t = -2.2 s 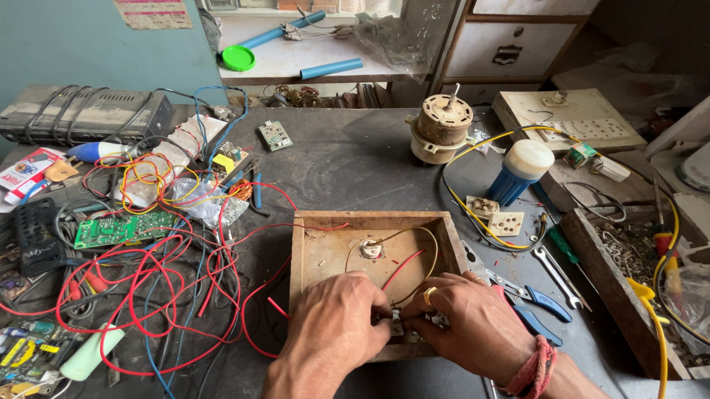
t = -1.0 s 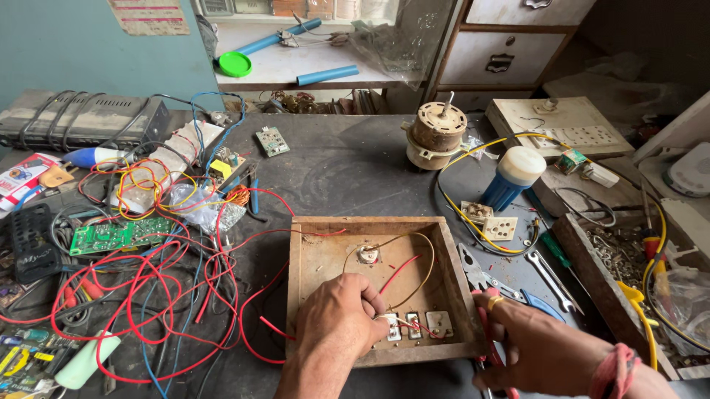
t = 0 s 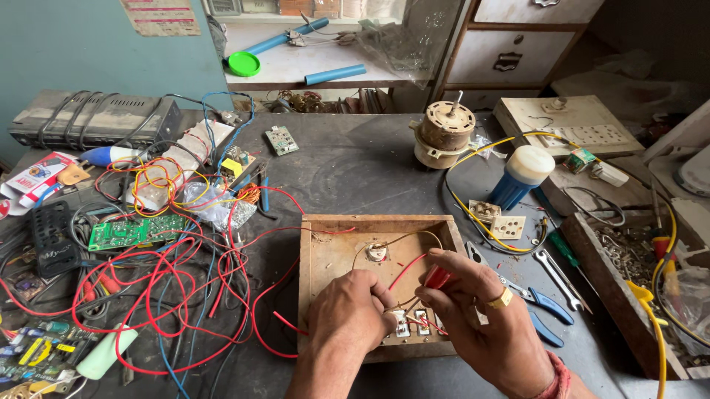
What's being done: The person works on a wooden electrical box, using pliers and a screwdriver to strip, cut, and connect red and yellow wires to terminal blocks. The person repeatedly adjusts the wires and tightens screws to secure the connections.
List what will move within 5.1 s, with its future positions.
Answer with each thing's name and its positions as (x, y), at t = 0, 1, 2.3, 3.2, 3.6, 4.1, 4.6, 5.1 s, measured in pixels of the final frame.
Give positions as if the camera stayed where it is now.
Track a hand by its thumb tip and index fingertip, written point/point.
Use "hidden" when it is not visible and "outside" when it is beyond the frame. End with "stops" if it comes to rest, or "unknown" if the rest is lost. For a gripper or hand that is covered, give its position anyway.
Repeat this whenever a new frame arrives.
red-handled screwdriver: (433, 283) (420, 302) (416, 301) (426, 285) (527, 221) (500, 268) (505, 263) (514, 250)
long red wire: (189, 299) (189, 299) (189, 299) (189, 299) (189, 299) (183, 289) (240, 287) (192, 279)
short red wire: (397, 279) (393, 283) (391, 285) (392, 283) (375, 275) stops
left hand: (395, 324)/(383, 309) (391, 327)/(384, 313) (393, 327)/(384, 309) (388, 322)/(385, 307) (392, 296)/(390, 281) (233, 314)/(208, 323) (264, 286)/(260, 292) (177, 221)/(201, 216)
right hand: (428, 302)/(435, 256) (437, 303)/(424, 265) (429, 293)/(415, 257) (425, 293)/(424, 256) (493, 235)/(501, 201) (467, 261)/(477, 261) (460, 279)/(475, 258) (405, 316)/(391, 286)

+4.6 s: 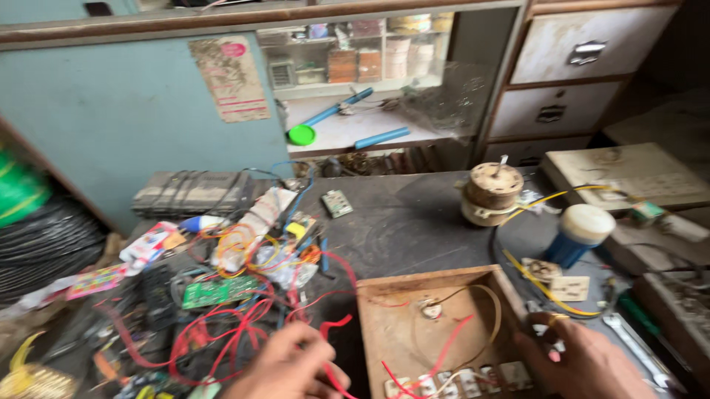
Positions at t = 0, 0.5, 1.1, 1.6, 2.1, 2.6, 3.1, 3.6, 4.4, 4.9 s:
long red wire: (305, 344) (270, 334) (446, 329) (388, 307) (321, 295) (340, 338) (361, 385) (355, 383) (347, 377) (345, 373)
short red wire: (444, 352) (444, 352) (444, 352) (444, 352) (436, 332) (423, 341) stops
left hand: (329, 344)/(325, 350) (262, 286)/(280, 281) (415, 300)/(386, 272) (402, 318)/(404, 316) (325, 292)/(332, 296) (361, 347)/(363, 346) (368, 392)/(375, 390) (364, 390)/(369, 393) (355, 381)/(347, 392) (354, 376)/(344, 385)
right hand: (520, 343)/(535, 321) (465, 384)/(449, 351) (497, 340)/(492, 331) (534, 310)/(522, 304) (450, 377)/(433, 340) (487, 365)/(473, 349) (601, 375)/(614, 379) (553, 376)/(534, 375) outside/(520, 379) outside/(474, 391)

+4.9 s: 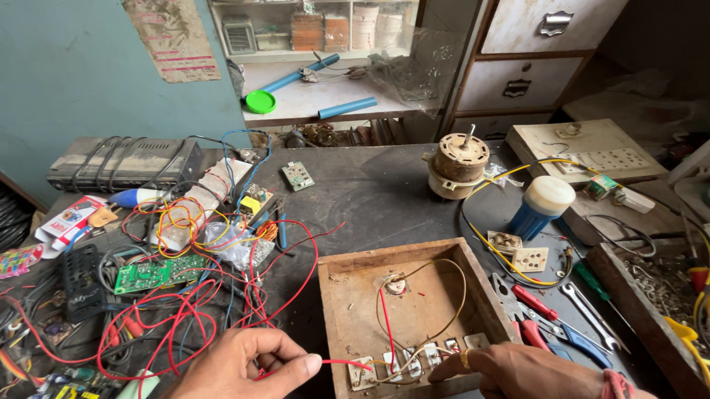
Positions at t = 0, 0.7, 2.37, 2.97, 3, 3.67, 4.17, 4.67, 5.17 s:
blue-handled wire stripper: (568, 339) (568, 339) (568, 339) (568, 339) (568, 339) (568, 339) (568, 339) (568, 339) (597, 332)
long red wire: (300, 365) (296, 364) (388, 390) (415, 387) (415, 387) (435, 372) (428, 371) (411, 364) (419, 348)
left hand: (311, 366)/(300, 376) (310, 365)/(301, 370) outside/(382, 398) (412, 393)/outside (415, 392)/(408, 398) (410, 381)/(419, 373) (413, 381)/(416, 374) (412, 370)/(407, 363) (417, 356)/(418, 348)
right hand: (490, 388)/(438, 371) (483, 387)/(439, 345) (521, 374)/(492, 369) (516, 363)/(483, 349) (511, 358)/(483, 349) (565, 321)/(571, 304) (534, 382)/(547, 313) (555, 368)/(558, 338) (589, 387)/(558, 313)

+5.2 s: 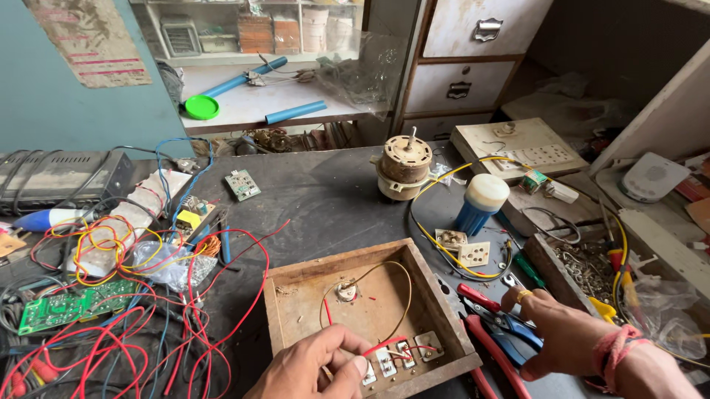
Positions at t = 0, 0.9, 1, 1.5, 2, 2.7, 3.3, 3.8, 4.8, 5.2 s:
blue-handled wire stripper: (510, 330) (478, 277) (440, 291) (399, 316) (392, 329) (394, 322) (391, 322) (401, 313) (419, 305) (414, 305)
long red wire: (361, 357) (358, 311) (357, 301) (359, 296) (360, 302) (362, 303) (360, 302) (358, 316) (366, 313) (369, 316)
left hand: (359, 365)/(361, 356) (363, 315)/(366, 318) (360, 308)/(364, 306) (361, 303)/(366, 294) (363, 307)/(370, 295) (366, 305)/(366, 309) (367, 306)/(368, 311) (380, 301)/(376, 314) (386, 298)/(387, 294) (390, 301)/(390, 297)
right hand: (520, 374)/(493, 306) (484, 308)/(468, 278) (438, 323)/(433, 284) (394, 322)/(391, 283) (392, 331)/(394, 293) (388, 332)/(388, 293) (382, 333)/(392, 300) (398, 328)/(397, 297) (409, 311)/(410, 285) (404, 317)/(408, 288)

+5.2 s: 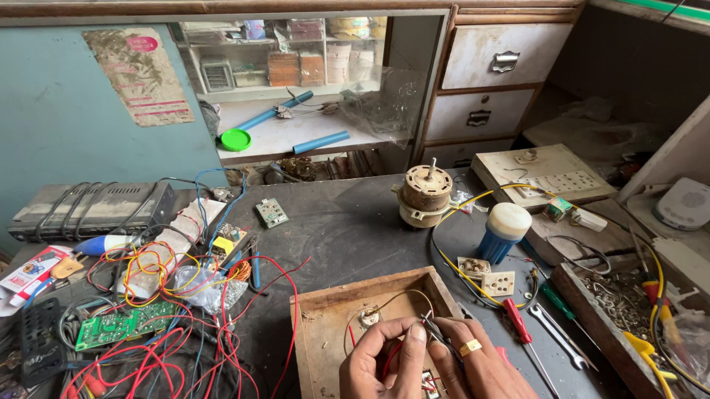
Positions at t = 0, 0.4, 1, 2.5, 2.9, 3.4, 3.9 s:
red-handled screwdriver: (526, 341) (526, 341) (526, 341) (526, 341) (526, 341) (547, 361) (389, 392)
blue-handled wire stripper: (442, 338) (453, 328) (528, 319) (523, 345) (531, 346) (484, 349) (484, 349)
long red wire: (397, 346) (413, 342) (408, 355) (429, 393) (433, 398) (413, 396) (416, 390)
left hand: (418, 332)/(417, 327) (435, 327)/(432, 322) (426, 342)/(422, 345) outside/(429, 392) outside/(434, 393) outside/(432, 392) (437, 398)/(426, 390)
right hand: (432, 348)/(436, 318) (449, 337)/(455, 328) (514, 306)/(523, 306) (559, 353)/(569, 350) (539, 342)/(559, 338) (586, 351)/(560, 307) (505, 358)/(519, 311)

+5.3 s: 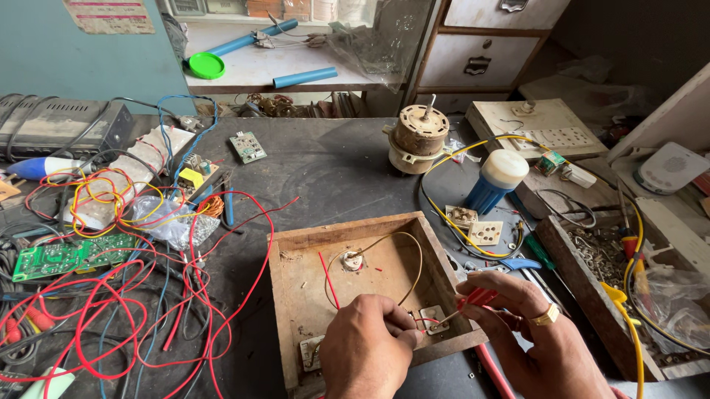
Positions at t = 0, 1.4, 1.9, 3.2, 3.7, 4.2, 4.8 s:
red-handled screwdriver: (466, 304) (460, 312) (457, 309) (454, 315) (456, 314) (541, 253) (519, 288)
left hand: (417, 337)/(407, 335) (398, 331)/(390, 327) (402, 338)/(394, 331) (404, 337)/(395, 338) (410, 341)/(399, 340) (399, 323)/(390, 318) (386, 320)/(376, 315)
right hand: (483, 326)/(477, 280) (478, 318)/(465, 276) (487, 315)/(471, 281) (483, 315)/(468, 281) (492, 316)/(477, 282) (567, 256)/(566, 232) (446, 336)/(437, 322)

